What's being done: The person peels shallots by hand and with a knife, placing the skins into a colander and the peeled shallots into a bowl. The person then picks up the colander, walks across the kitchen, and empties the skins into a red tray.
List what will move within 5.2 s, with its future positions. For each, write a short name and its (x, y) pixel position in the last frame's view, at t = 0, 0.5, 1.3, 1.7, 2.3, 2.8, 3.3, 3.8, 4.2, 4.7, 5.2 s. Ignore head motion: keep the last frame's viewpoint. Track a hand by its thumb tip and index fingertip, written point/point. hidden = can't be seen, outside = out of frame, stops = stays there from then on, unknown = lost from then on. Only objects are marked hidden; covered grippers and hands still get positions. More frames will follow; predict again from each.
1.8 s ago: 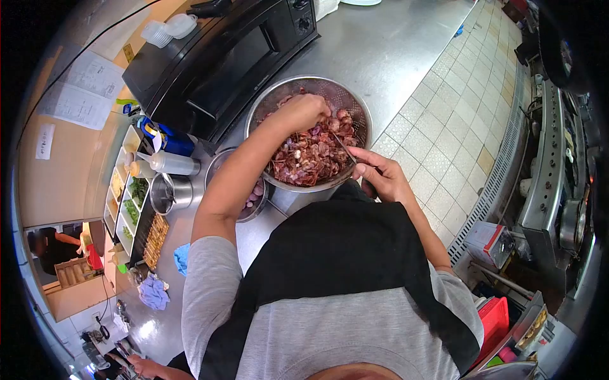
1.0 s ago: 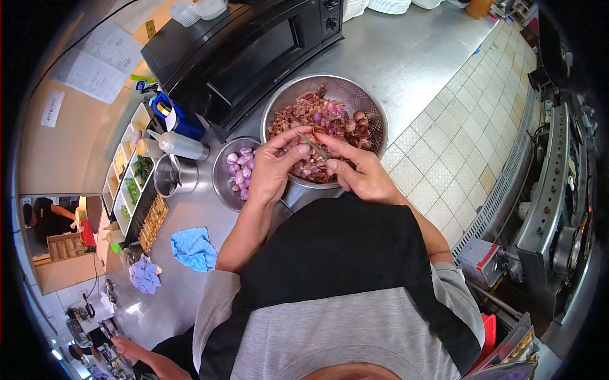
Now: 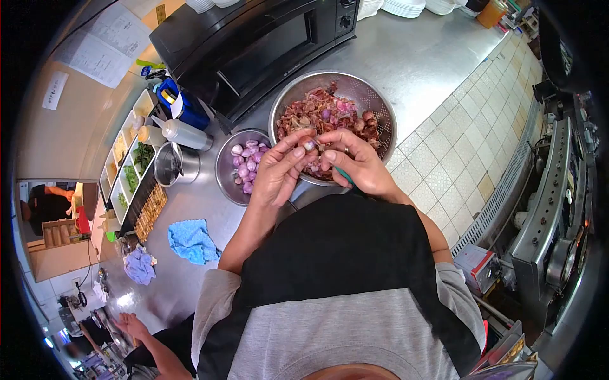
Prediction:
green-handled paring knife: (334, 166) (331, 167) (332, 163) (321, 161) (332, 161) (336, 160) (320, 159) (324, 169) stops
purple shallot: (309, 144) (307, 146) (297, 145) (299, 146) stops
left hand: (300, 148)/(306, 132) (303, 154)/(304, 134) (289, 150)/(292, 130) (293, 151)/(289, 134) (292, 154)/(292, 135) (292, 152)/(290, 136) (295, 149)/(293, 138) (296, 153)/(295, 134) (292, 150)/(293, 131) (302, 156)/(300, 136) (295, 152)/(301, 138)
right hand: (329, 154)/(319, 143) (328, 161)/(317, 141) (328, 155)/(319, 129) (322, 166)/(311, 138) (330, 154)/(315, 138) (332, 150)/(320, 132) (322, 162)/(311, 139) (325, 165)/(312, 141) (327, 162)/(313, 142) (327, 162)/(311, 143) (328, 161)/(313, 147)

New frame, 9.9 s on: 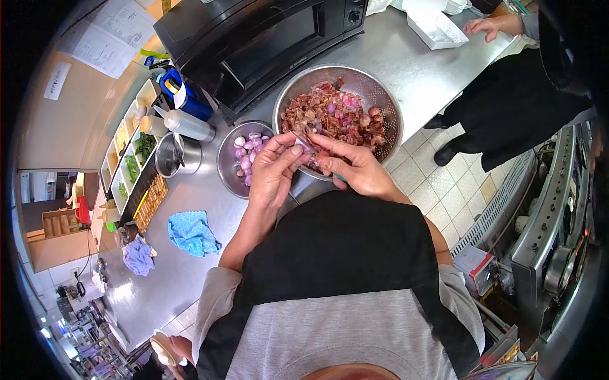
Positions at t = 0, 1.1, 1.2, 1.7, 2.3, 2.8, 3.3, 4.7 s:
green-handled paring knife: (324, 161) (326, 160) (333, 162) (334, 159) (341, 171) (350, 169) (342, 168) (317, 150)
purple shallot: (302, 145) (303, 144) (304, 143) (252, 148) hidden hidden hidden hidden
small pale shallot: hidden hidden hidden hidden hidden (365, 120) (339, 93) (294, 136)
left hand: (296, 147)/(298, 135) (291, 149)/(296, 135) (291, 150)/(298, 135) (250, 153)/(247, 136) (358, 113)/(363, 109) (365, 121)/(363, 115) (340, 103)/(343, 87) (297, 147)/(291, 124)
right hand: (324, 162)/(312, 139) (325, 159)/(313, 136) (329, 155)/(316, 135) (326, 150)/(321, 125) (348, 174)/(338, 153) (351, 174)/(359, 165) (346, 176)/(333, 151) (319, 158)/(310, 126)

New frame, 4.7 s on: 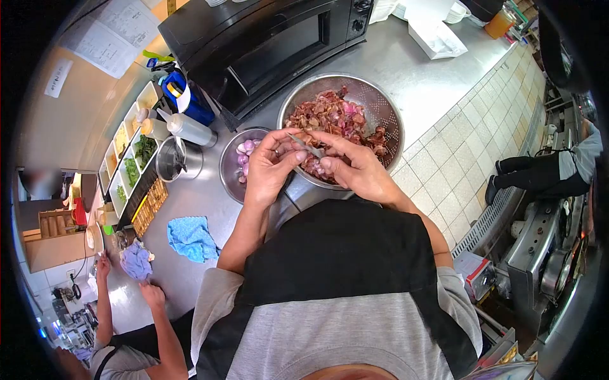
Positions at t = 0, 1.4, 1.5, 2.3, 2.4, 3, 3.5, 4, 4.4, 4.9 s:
green-handled paring knife: (324, 159) (315, 160) (315, 160) (316, 162) (316, 163) (326, 168) (327, 170) (324, 166) (326, 169) (326, 173)
small pale shallot: (301, 144) (294, 140) (293, 141) (298, 145) (299, 157) (307, 147) stops
left hand: (304, 155)/(298, 133) (293, 148)/(289, 126) (294, 151)/(289, 127) (287, 147)/(298, 143) (287, 155)/(303, 153) (299, 158)/(301, 140) (299, 154)/(297, 139) (298, 156)/(296, 143) stops

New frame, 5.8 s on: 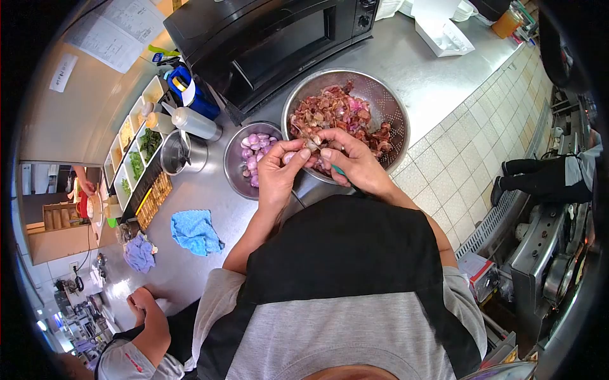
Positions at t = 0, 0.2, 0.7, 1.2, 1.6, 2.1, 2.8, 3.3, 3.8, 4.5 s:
green-handled paring knife: (330, 163) (335, 161) (329, 165) (330, 166) (335, 159) (340, 156) (330, 163) (328, 164) (330, 163) (323, 173)
small pale shallot: (312, 144) (314, 146) (304, 149) (307, 147) (306, 145) (300, 144) (303, 143) (302, 148) (289, 157) hidden
left hand: (305, 152)/(305, 144) (304, 150)/(307, 143) (290, 145)/(295, 137) (295, 148)/(299, 136) (292, 148)/(301, 137) (290, 149)/(296, 138) (291, 145)/(297, 134) (290, 148)/(296, 141) (279, 155)/(284, 148) (292, 161)/(293, 116)
right hand: (324, 153)/(316, 141) (328, 148)/(320, 143) (326, 158)/(315, 147) (325, 158)/(314, 143) (330, 149)/(320, 135) (334, 142)/(324, 124) (325, 155)/(309, 139) (326, 157)/(309, 141) (323, 152)/(312, 139) (322, 165)/(307, 137)

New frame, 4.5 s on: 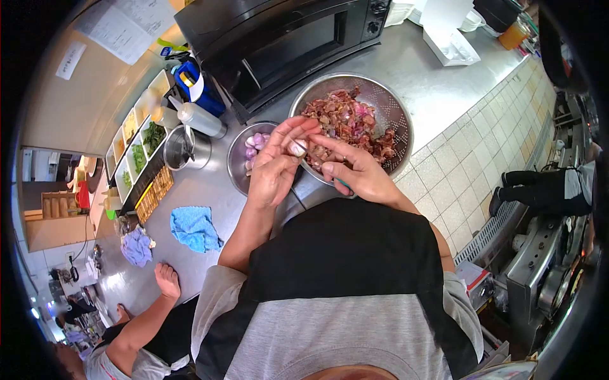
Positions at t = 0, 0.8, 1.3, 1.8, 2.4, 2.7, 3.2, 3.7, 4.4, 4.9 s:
green-handled paring knife: (327, 176) (326, 159) (343, 157) (334, 166) (337, 163) (327, 162) (337, 163) (334, 169) (333, 170) (328, 168)
left hand: (298, 162)/(301, 117) (303, 148)/(308, 135) (296, 148)/(303, 131) (300, 149)/(304, 130) (298, 152)/(306, 135) (297, 152)/(303, 137) (294, 153)/(301, 135) (294, 153)/(302, 135) (309, 162)/(305, 137) (307, 155)/(302, 136)
right hand: (327, 168)/(313, 139) (326, 162)/(317, 133) (342, 148)/(329, 131) (332, 161)/(318, 139) (337, 155)/(318, 140) (329, 167)/(317, 143) (335, 155)/(319, 142) (330, 162)/(316, 140) (329, 164)/(314, 146) (324, 165)/(314, 139)

